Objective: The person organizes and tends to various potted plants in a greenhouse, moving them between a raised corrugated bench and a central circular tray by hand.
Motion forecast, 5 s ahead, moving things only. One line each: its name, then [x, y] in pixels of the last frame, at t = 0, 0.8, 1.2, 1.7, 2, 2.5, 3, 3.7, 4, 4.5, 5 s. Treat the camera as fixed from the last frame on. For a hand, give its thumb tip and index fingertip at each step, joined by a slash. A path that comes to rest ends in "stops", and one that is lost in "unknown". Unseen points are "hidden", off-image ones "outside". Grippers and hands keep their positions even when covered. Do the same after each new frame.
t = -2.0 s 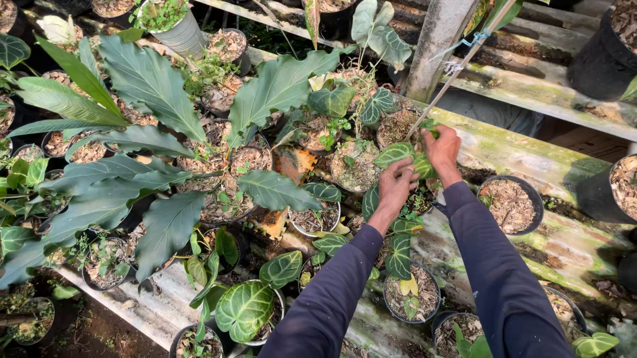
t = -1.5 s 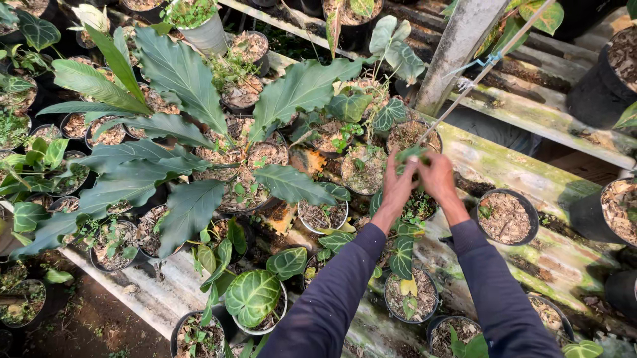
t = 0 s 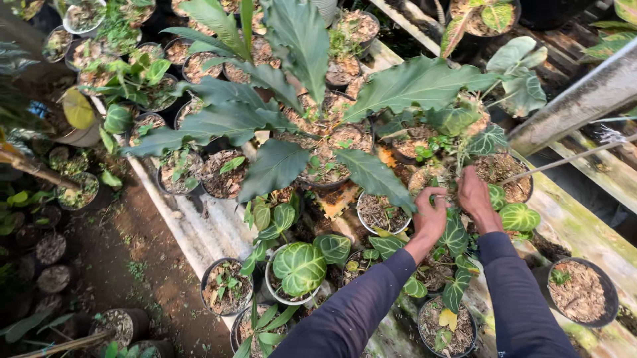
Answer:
bunch of wispy gray-green weeds: [460, 161] [475, 153] [488, 147] [486, 144] [500, 152] [483, 241] outside hidden hidden hidden outside
left hand: [440, 197]/[444, 193] [454, 185]/[455, 179] [460, 182]/[458, 178] [450, 180]/[452, 183] [464, 174]/[465, 171] [463, 250]/[458, 242] outside outside unknown
right hand: [458, 177]/[463, 178] [462, 181]/[466, 181] [471, 178]/[470, 182] [467, 171]/[466, 172] [486, 184]/[486, 188] [483, 299]/[486, 275] outside outside outside outside outside

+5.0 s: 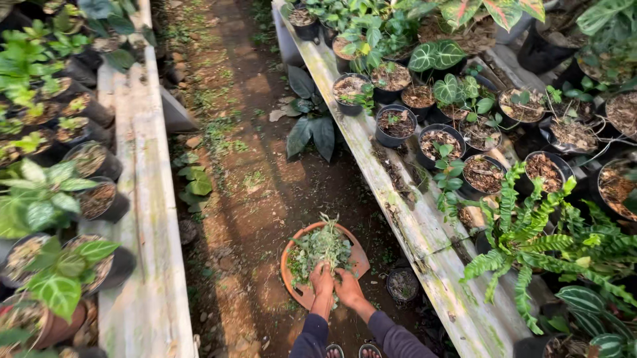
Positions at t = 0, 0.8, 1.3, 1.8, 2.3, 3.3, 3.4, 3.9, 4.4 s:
bunch of wispy gray-green weeds: [328, 247] [322, 258] stops
left hand: [327, 260]/[331, 259] [356, 250]/[360, 250] [232, 347]/[228, 330] outside outside unknown
right hand: [333, 279]/[333, 267] [363, 240]/[352, 253] [241, 338]/[230, 332] outside outside unknown

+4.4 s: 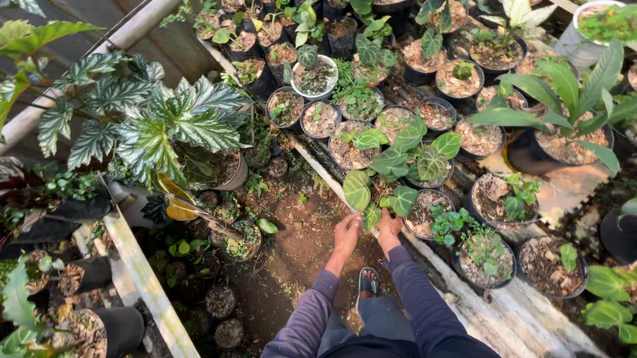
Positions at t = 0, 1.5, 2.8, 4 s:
potted anthurium with broad round leaves: [383, 196] [388, 196] outside outside
left hand: [358, 220]/[360, 215] [373, 178]/[381, 156] outside [462, 290]/[466, 275]
right hand: [384, 203]/[395, 206] [406, 234]/[409, 228] outside outside

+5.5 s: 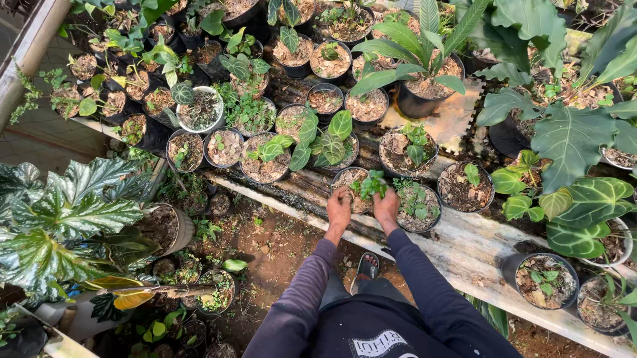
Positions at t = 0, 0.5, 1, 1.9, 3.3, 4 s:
bunch of leafy green weeds: [369, 185] [354, 203] [369, 189] [379, 189] [411, 192] [417, 188]
left hand: [346, 198]/[346, 187] [341, 195]/[344, 187] [338, 185]/[339, 177] [361, 204]/[359, 192] [404, 203]/[399, 193] [414, 194]/[405, 185]
right hand: [376, 190]/[378, 183] [362, 211]/[364, 195] [372, 197]/[374, 195] [377, 198]/[376, 198] [416, 203]/[421, 200] [421, 198]/[421, 195]

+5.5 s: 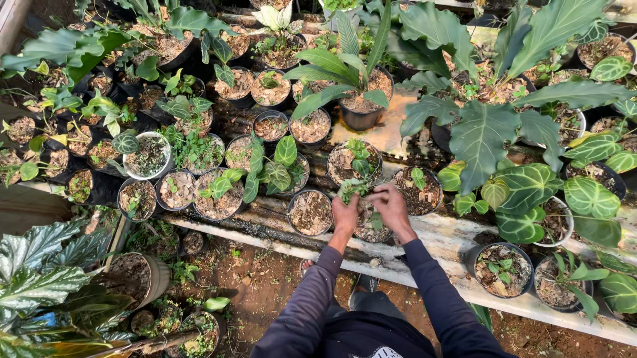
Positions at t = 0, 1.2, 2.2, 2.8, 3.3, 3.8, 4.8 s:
bunch of leafy green weeds: [351, 189] [341, 160] [357, 152] [315, 167] [250, 188] [254, 185] [266, 119]
potted anthurium with oval veined leaves: [285, 170] [285, 170] [285, 170] [285, 170] [285, 170] [282, 157] [288, 114]
left hand: [359, 194]/[359, 190] [345, 165]/[333, 174] [364, 160]/[358, 159] [323, 175]/[319, 171] [259, 191]/[257, 188] [264, 192]/[260, 190] [277, 130]/[273, 139]
right hand: [375, 200]/[378, 187] [367, 155]/[370, 152] [378, 155]/[379, 154] [377, 151]/[377, 145] [307, 170]/[307, 168] [304, 163]/[310, 164] [281, 133]/[294, 124]

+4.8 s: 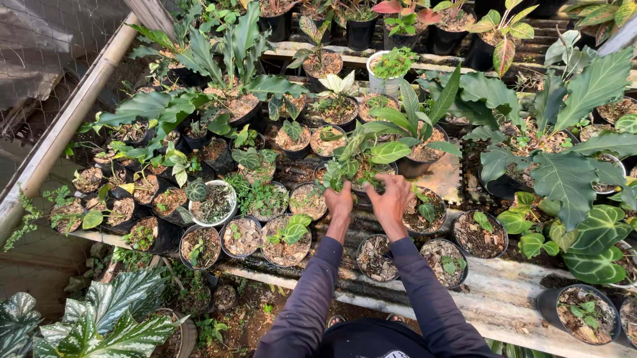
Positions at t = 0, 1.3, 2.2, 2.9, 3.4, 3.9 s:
bunch of leafy green weeds: [336, 173] [343, 164] [350, 159] [353, 163] [347, 163] [353, 160]
potted anthurium with oval veined leaves: [370, 169] [372, 179] [377, 175] [379, 177] [378, 174] [378, 184]
left hand: [349, 183]/[340, 191] [349, 174]/[342, 182] [354, 169]/[344, 175] [357, 176]/[351, 184] [352, 172]/[340, 176] [356, 168]/[345, 171]
right hand: [365, 187]/[376, 178] [378, 187]/[382, 181] [391, 173]/[398, 164] [387, 181]/[395, 167] [405, 165]/[405, 167] [389, 186]/[391, 165]

